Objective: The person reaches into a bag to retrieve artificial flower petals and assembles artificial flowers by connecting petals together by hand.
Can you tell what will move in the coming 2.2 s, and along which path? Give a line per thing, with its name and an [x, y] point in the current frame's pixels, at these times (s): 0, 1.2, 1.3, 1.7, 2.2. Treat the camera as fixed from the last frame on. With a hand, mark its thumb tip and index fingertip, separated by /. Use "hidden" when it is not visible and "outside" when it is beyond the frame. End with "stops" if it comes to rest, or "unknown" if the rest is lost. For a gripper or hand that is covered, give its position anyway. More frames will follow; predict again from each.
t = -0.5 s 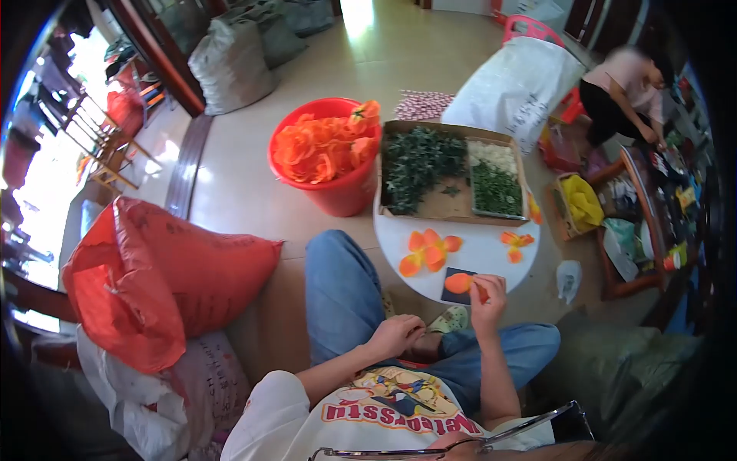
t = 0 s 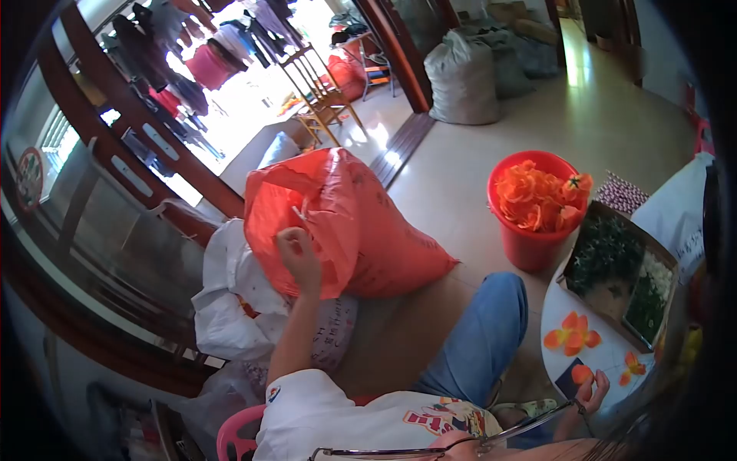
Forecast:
left hand: [300, 231]/[303, 233] [295, 238]/[296, 239] [293, 236]/[293, 238] [292, 231]/[290, 232] [276, 225]/[280, 227]
right hand: [592, 381]/[599, 373] [596, 365]/[602, 359] [594, 364]/[599, 358] [585, 351]/[592, 343] [583, 346]/[590, 339]

